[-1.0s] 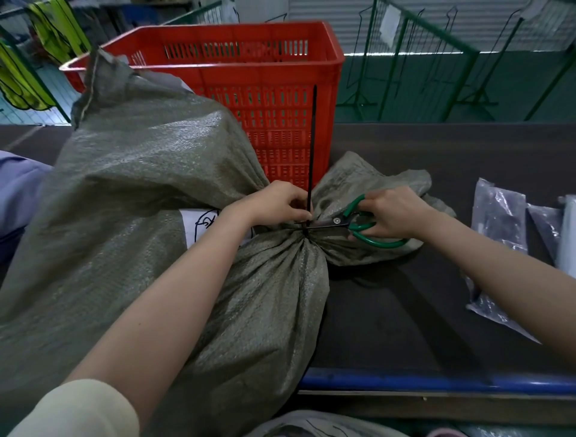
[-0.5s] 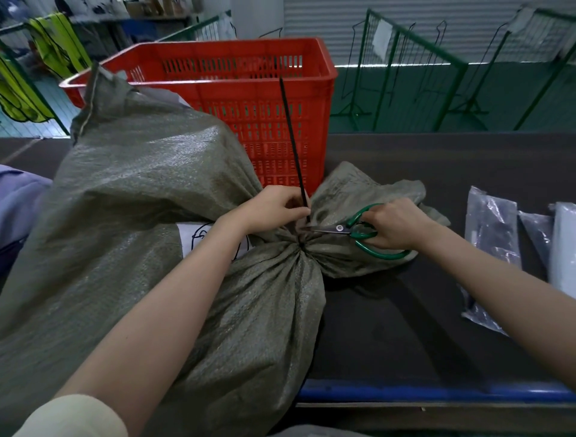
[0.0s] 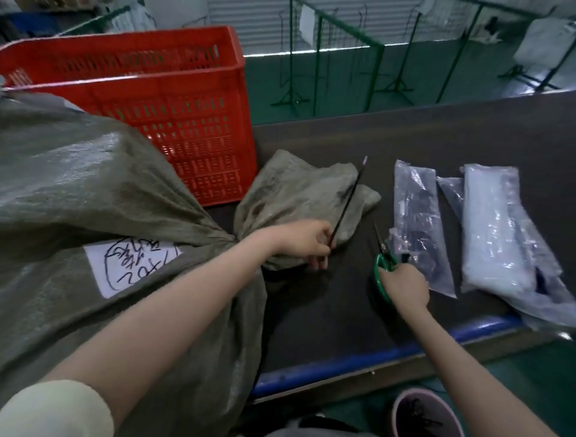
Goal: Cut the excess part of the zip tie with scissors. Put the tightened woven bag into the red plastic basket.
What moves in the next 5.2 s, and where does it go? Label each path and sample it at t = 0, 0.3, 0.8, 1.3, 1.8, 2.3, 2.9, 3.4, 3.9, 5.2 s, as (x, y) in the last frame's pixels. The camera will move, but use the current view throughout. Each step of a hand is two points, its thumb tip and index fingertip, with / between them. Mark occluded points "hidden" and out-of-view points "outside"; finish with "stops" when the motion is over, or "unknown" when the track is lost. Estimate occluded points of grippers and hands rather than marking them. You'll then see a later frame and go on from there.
gray-green woven bag: (126, 261) (126, 261) (126, 261) (123, 272) (104, 266) (126, 204) (39, 130) outside outside (104, 44)
green-handled scissors: (384, 259) (383, 272) (385, 279) (387, 282) hidden hidden hidden hidden hidden hidden
black zip tie tail: (347, 204) (356, 251) (370, 265) (366, 266) hidden hidden hidden hidden hidden hidden
left hand: (326, 251)/(328, 250) (356, 298)/(359, 309) (358, 299)/(345, 295) (228, 202)/(241, 192) (116, 125)/(131, 123) outside outside unknown
right hand: (380, 265)/(391, 277) (373, 280)/(384, 285) (398, 283)/(396, 278) (247, 262)/(261, 281) (225, 160)/(233, 177) (81, 13)/(153, 65) outside unknown

